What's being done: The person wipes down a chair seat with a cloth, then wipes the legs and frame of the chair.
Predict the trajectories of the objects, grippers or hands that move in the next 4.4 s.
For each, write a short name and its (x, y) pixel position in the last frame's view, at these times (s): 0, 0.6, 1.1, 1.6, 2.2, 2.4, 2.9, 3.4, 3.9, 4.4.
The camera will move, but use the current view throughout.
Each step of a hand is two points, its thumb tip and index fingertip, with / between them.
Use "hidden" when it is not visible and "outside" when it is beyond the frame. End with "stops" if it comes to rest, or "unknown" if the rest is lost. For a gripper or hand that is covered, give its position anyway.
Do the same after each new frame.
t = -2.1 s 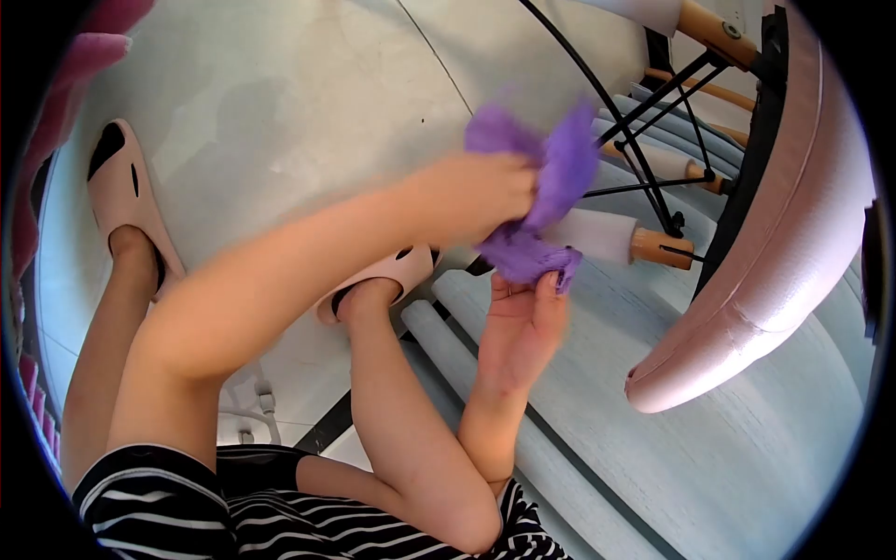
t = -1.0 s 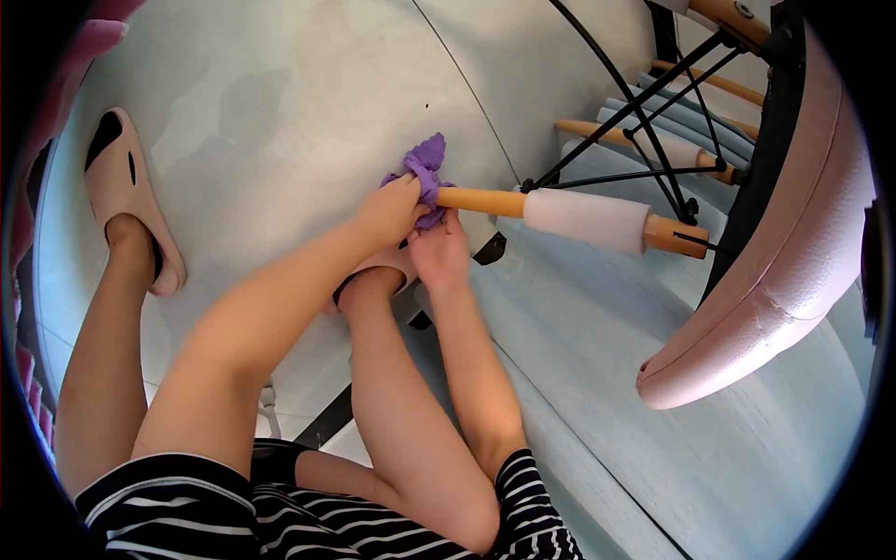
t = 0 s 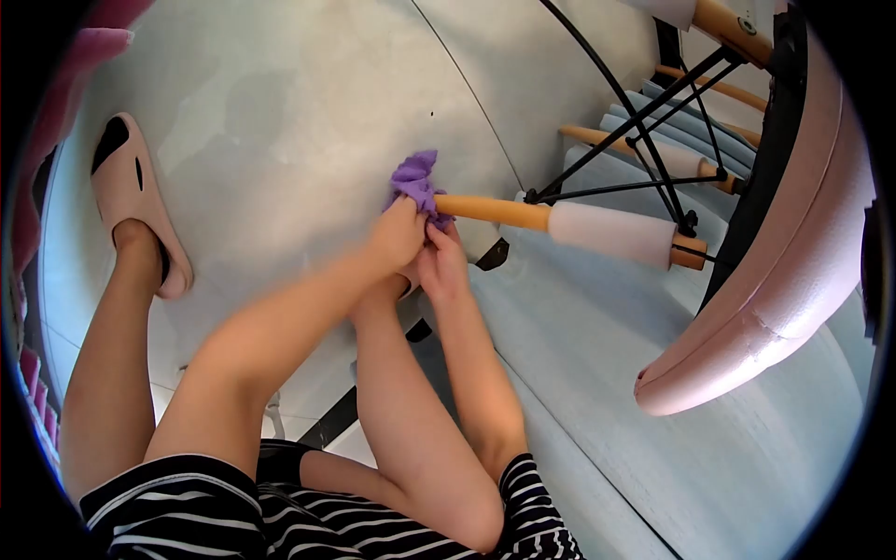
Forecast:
purple cloth: (417, 185) (460, 221) (453, 224) (450, 212) (501, 205) (457, 210) (481, 216) (512, 215) (508, 204) (429, 220)
left hand: (426, 209)/(424, 199) (462, 209)/(458, 213) (459, 226)/(458, 222) (454, 217)/(449, 213) (509, 262)/(518, 235) (463, 250)/(467, 223) (483, 261)/(497, 234) (503, 263)/(518, 244) (486, 242)/(502, 219) (419, 208)/(415, 202)
right hand: (429, 220)/(433, 198) (487, 246)/(493, 222) (479, 251)/(485, 225) (470, 235)/(477, 207) (510, 256)/(517, 229) (483, 250)/(489, 224) (495, 252)/(507, 221) (513, 253)/(533, 224) (490, 236)/(511, 207) (433, 239)/(441, 211)

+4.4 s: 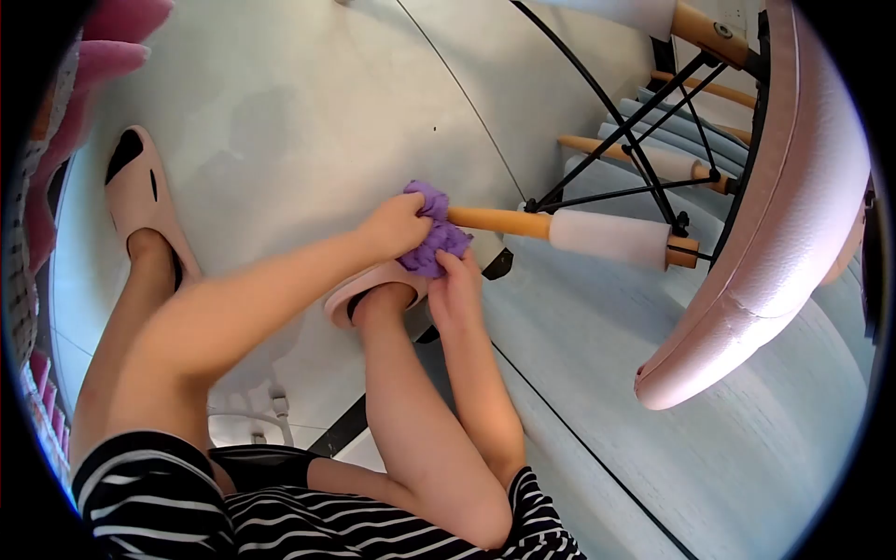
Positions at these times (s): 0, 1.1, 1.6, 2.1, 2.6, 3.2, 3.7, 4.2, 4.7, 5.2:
purple cloth: (435, 231) (611, 145) (543, 184) (428, 31) outside outside outside outside outside outside
left hand: (426, 219)/(422, 214) (593, 136)/(588, 137) (521, 202)/(524, 203) (418, 18)/(427, 3) outside outside outside (461, 12)/outside (357, 5)/outside (481, 12)/outside
right hand: (439, 249)/(447, 221) (583, 181)/(607, 154) (524, 217)/(571, 176) (464, 95)/(472, 50) (413, 8)/outside (451, 9)/outside (391, 16)/(386, 2) (449, 33)/(437, 8) (383, 13)/outside (492, 28)/(481, 13)

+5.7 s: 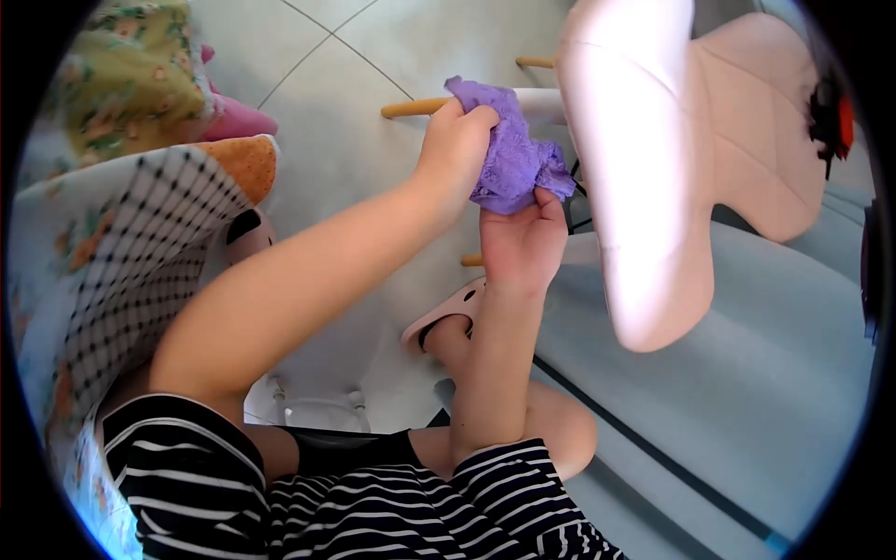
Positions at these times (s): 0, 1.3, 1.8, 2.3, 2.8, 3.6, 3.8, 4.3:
purple cloth: (510, 154) (523, 297) (559, 315) (555, 325) (557, 335) (487, 296) (538, 245) (616, 197)
pink chair with wooden legs: (658, 154) (666, 167) (686, 187) (674, 198) (687, 230) (673, 217) stops
left hand: (494, 106)/(504, 105) (572, 192)/(529, 177) (641, 227)/(593, 191) (627, 274)/(598, 244) (659, 259)/(612, 246) (491, 225)/(494, 218) (528, 199)/(539, 181) (602, 186)/(616, 182)
right hand: (540, 183)/(535, 151) (640, 294)/(567, 243) (654, 302)/(599, 250) (628, 307)/(598, 271) (630, 356)/(608, 325) (537, 323)/(542, 295) (564, 290)/(575, 262) (604, 231)/(630, 215)

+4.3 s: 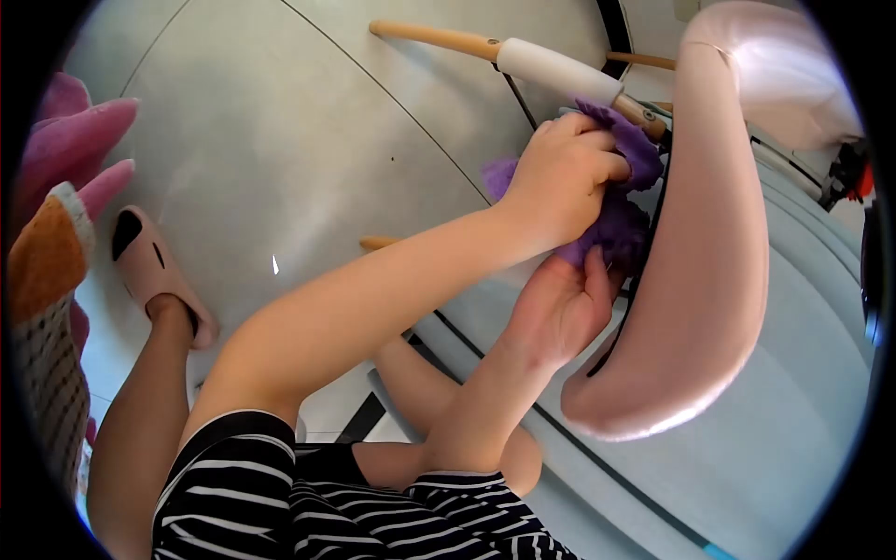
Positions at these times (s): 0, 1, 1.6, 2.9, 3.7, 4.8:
purple cloth: (619, 196) (572, 200) (544, 238) (529, 187) (492, 152) (519, 162)
left hand: (599, 176)/(621, 173) (568, 182)/(569, 166) (573, 267)/(583, 261) (573, 265)/(575, 247) (495, 88)/(508, 95) (516, 73)/(511, 85)
right hand: (597, 249)/(633, 222) (545, 244)/(577, 226) (526, 314)/(546, 284) (506, 283)/(525, 256) (490, 249)/(511, 217) (523, 231)/(543, 204)

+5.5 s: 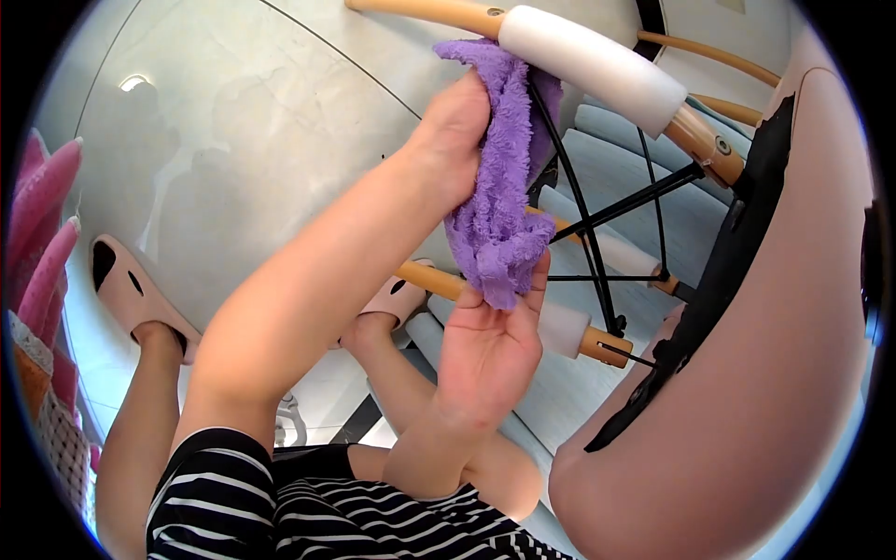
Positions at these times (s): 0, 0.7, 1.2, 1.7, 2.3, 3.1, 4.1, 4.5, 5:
purple cloth: (504, 175) (537, 249) (538, 260) (435, 280) (487, 314) (525, 286) (478, 229) (555, 241) (567, 241)
left hand: (510, 51)/(539, 68) (578, 214)/(590, 210) (567, 231)/(575, 228) (470, 272)/(473, 270) (533, 258)/(526, 249) (592, 219)/(598, 224) (498, 122)/(521, 133) (560, 244)/(565, 225) (587, 227)/(585, 219)
right hand: (510, 287)/(541, 246) (512, 316)/(546, 278) (512, 331)/(547, 294) (421, 315)/(453, 282) (479, 388)/(510, 352) (495, 381)/(534, 345) (494, 372)/(528, 335) (498, 368)/(532, 331) (501, 359)/(529, 328)

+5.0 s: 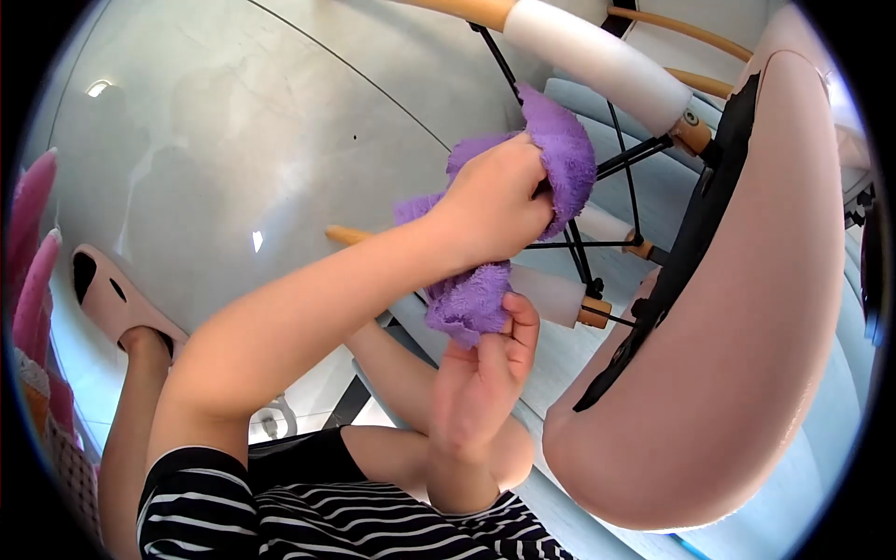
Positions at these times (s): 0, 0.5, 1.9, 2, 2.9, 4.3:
purple cloth: (539, 210) (518, 190) (471, 263) (483, 262) (464, 176) (532, 165)
left hand: (558, 195)/(556, 188) (638, 166)/(632, 170) (516, 219)/(506, 214) (544, 201)/(530, 208) (500, 24)/(531, 49) (552, 182)/(550, 175)
right hand: (482, 327)/(507, 295) (507, 340)/(547, 306) (447, 335)/(473, 292) (455, 337)/(484, 295) (455, 306)/(488, 261) (475, 313)/(498, 277)

